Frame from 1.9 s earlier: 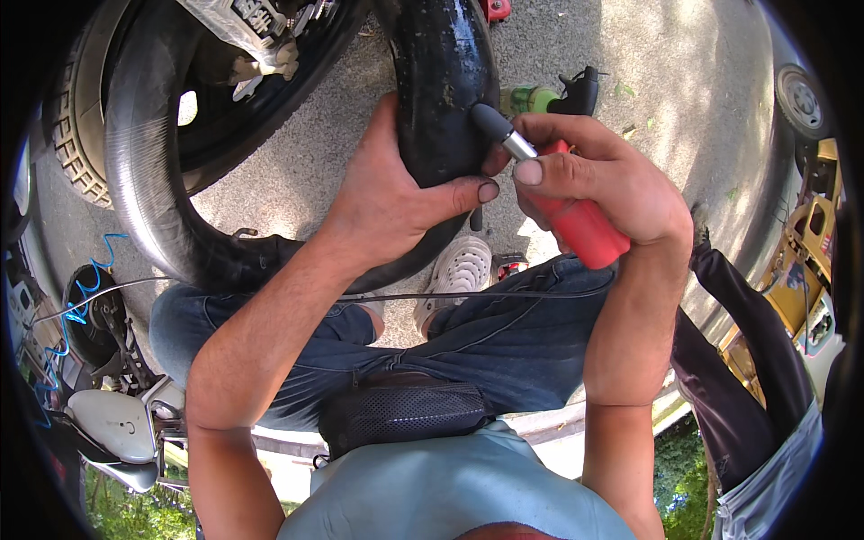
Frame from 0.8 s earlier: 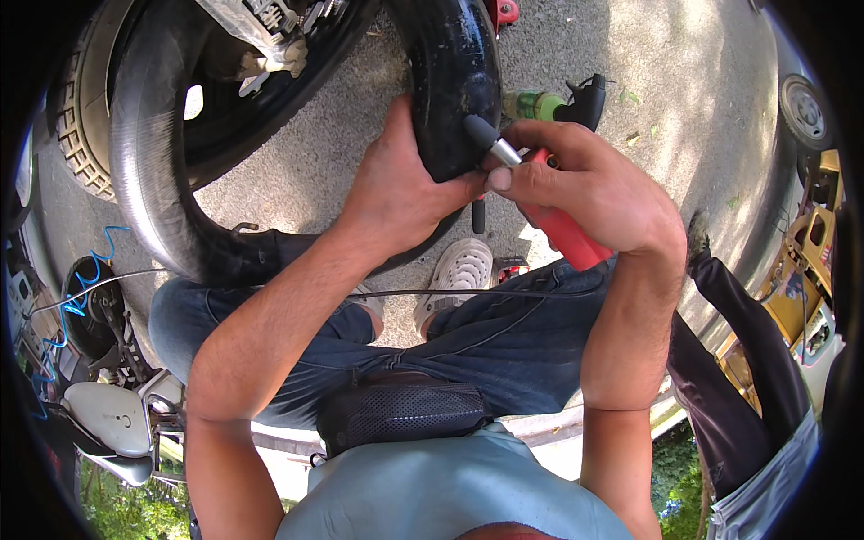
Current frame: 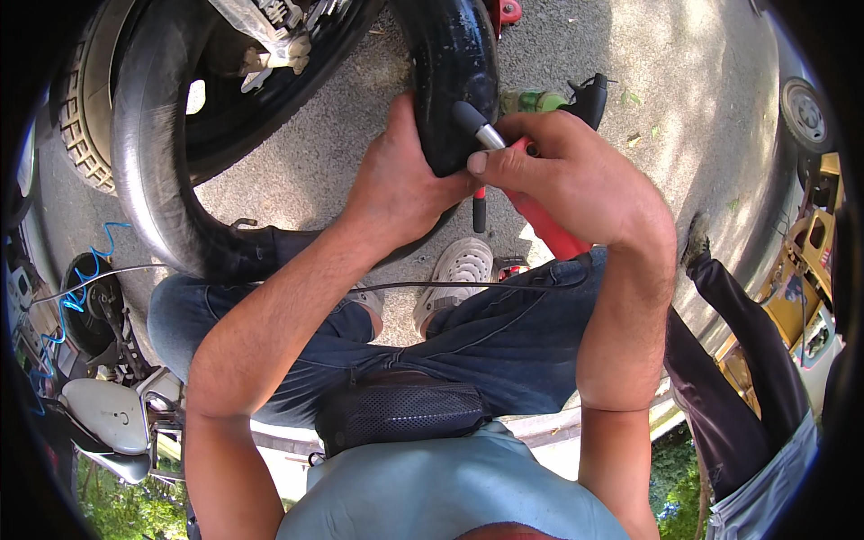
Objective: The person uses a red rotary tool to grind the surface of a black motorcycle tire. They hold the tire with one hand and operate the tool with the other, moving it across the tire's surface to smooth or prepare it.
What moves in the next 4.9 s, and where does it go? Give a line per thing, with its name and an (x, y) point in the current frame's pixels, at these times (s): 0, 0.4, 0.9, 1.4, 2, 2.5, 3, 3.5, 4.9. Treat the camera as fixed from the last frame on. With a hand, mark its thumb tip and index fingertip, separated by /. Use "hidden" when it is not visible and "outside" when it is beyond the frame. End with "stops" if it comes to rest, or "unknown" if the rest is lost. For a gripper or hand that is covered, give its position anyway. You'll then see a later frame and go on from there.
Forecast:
red rotary grinding tool: (532, 196) (598, 127) (399, 69) (405, 190) (535, 199) (531, 198) (535, 197) (555, 194) (560, 193)
black rubber tire inner tube: (450, 105) (461, 105) (444, 160) (448, 66) (458, 98) (456, 95) (456, 98) (462, 99) (463, 105)
left hand: (484, 173)/(428, 98) (488, 173)/(435, 93) (493, 173)/(472, 127) (428, 174)/(433, 123) (489, 165)/(428, 86) (491, 164)/(421, 86) (495, 164)/(424, 86) (502, 168)/(432, 91) (498, 178)/(441, 88)
right hand: (475, 169)/(499, 162) (579, 117)/(503, 86) outside/(301, 20) (380, 154)/(312, 174) (496, 187)/(515, 179) (481, 177)/(501, 168) (485, 170)/(498, 167) (505, 157)/(503, 161) (507, 153)/(505, 149)

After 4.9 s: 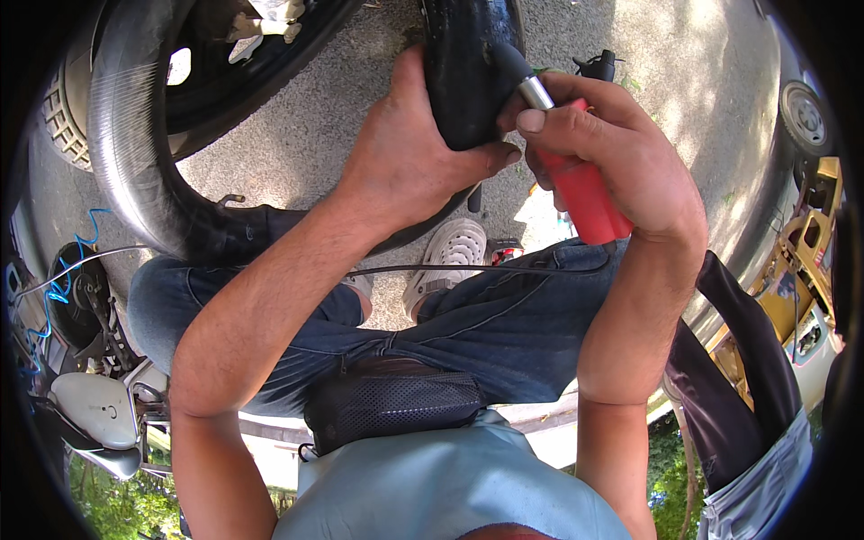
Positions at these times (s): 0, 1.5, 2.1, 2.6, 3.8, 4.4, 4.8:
red rotary grinding tool: (572, 166) (576, 171) (558, 121) (562, 113) (582, 153) (555, 142) (550, 143)
left hand: (502, 151)/(443, 58) (503, 150)/(435, 56) (470, 153)/(423, 62) (466, 157)/(420, 63) (471, 160)/(425, 67) (478, 161)/(424, 62) (480, 160)/(420, 59)
right hand: (518, 119)/(512, 120) (518, 132)/(512, 111) (557, 135)/(531, 59) (540, 142)/(500, 55) (552, 177)/(545, 98) (527, 162)/(530, 94) (522, 162)/(528, 93)

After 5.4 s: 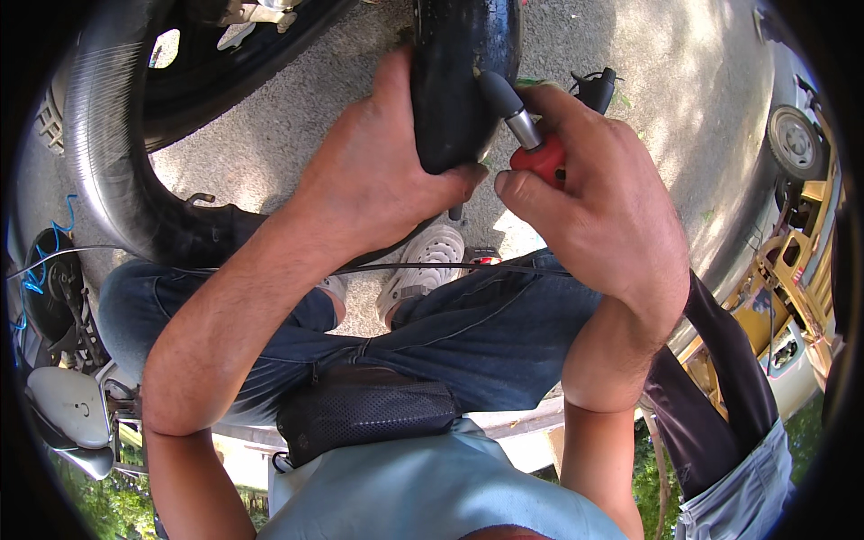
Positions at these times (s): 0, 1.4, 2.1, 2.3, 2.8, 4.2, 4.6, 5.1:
red rotary grinding tool: (540, 161) (547, 149) (558, 138) (565, 150) (546, 146) (557, 178) stops
left hand: (466, 169)/(417, 61) (495, 151)/(460, 54) (482, 148)/(451, 54) (486, 148)/(452, 57) (476, 144)/(442, 59) (469, 139)/(431, 51) stops
right hand: (519, 180)/(525, 110) (522, 173)/(525, 102) (519, 156)/(524, 94) (525, 169)/(531, 105) (514, 161)/(517, 101) (504, 159)/(502, 106) (505, 159)/(501, 103) (509, 158)/(511, 116)

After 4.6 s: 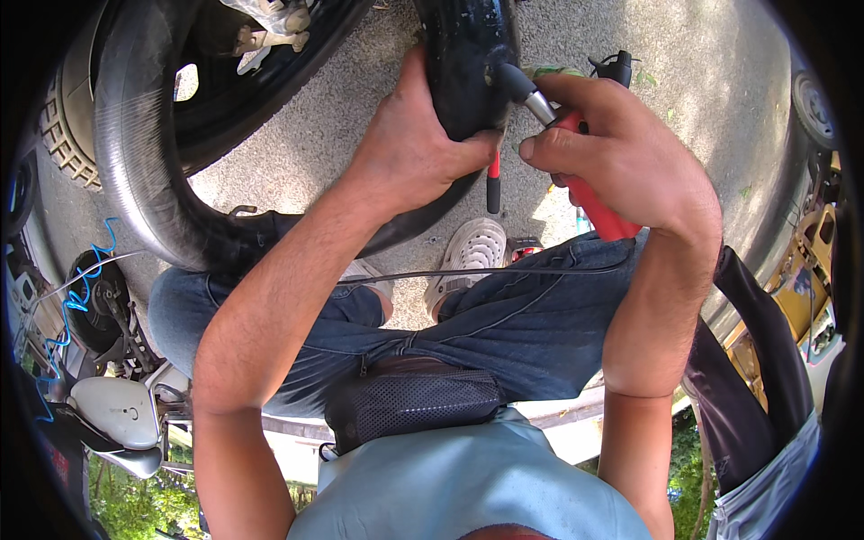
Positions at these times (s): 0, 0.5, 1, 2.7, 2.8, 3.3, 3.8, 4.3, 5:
red rotary grinding tool: (583, 169) (577, 172) (548, 147) (550, 141) (569, 146) (580, 166) (576, 162) (582, 163) (545, 132)
right hand: (527, 155)/(520, 100) (531, 154)/(531, 111) (523, 168)/(528, 101) (531, 161)/(527, 104) (536, 163)/(530, 109) (537, 162)/(528, 104) (533, 156)/(528, 103) (534, 154)/(530, 107) (513, 148)/(533, 135)

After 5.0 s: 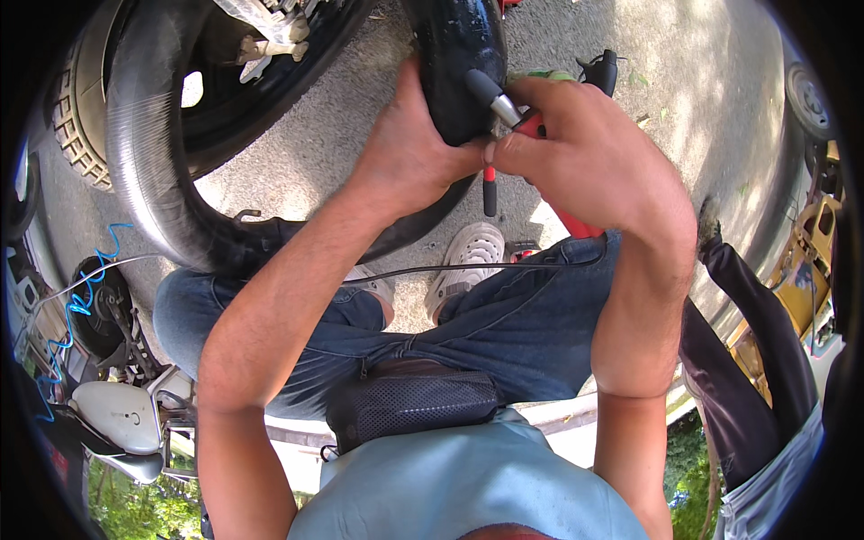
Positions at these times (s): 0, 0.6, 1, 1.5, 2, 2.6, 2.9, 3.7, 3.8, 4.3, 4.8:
red rotary grinding tool: (535, 132) (564, 162) (544, 140) (579, 170) (546, 152) (554, 155) (547, 154) (561, 147) (549, 145) (547, 147) (560, 150)
right hand: (504, 148)/(524, 136) (517, 146)/(519, 128) (510, 146)/(524, 130) (542, 145)/(538, 128) (524, 165)/(535, 105) (527, 170)/(526, 100) (523, 171)/(522, 99) (534, 172)/(526, 104) (529, 168)/(521, 98) (526, 168)/(518, 98) (533, 171)/(521, 98)

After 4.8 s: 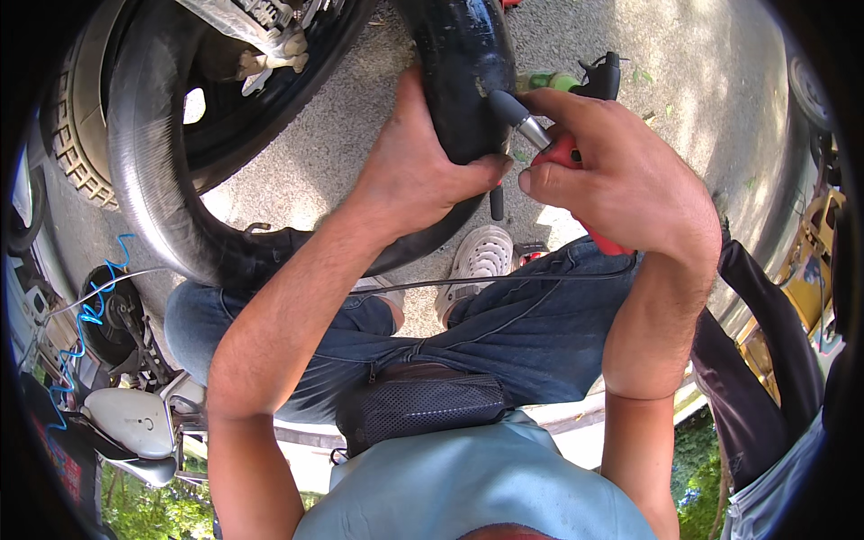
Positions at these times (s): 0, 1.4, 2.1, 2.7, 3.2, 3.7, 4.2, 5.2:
red rotary grinding tool: (562, 157) (552, 154) (559, 158) (536, 149) (511, 142) (536, 178) (544, 181) (551, 186)
black rubber tire inner tube: (463, 99) (462, 97) (461, 96) (474, 85) (463, 82) (474, 84) stops
left hand: (502, 164)/(439, 69) (501, 161)/(441, 66) (507, 164)/(440, 64) (465, 111)/(471, 64) (465, 112)/(465, 64) (470, 110)/(464, 62) (491, 120)/(468, 64) (499, 126)/(466, 62)
right hand: (535, 180)/(522, 104) (529, 177)/(520, 102) (519, 161)/(524, 109) (503, 143)/(556, 77) (489, 135)/(540, 72) (499, 136)/(523, 81) (515, 138)/(522, 79) (521, 149)/(526, 82)

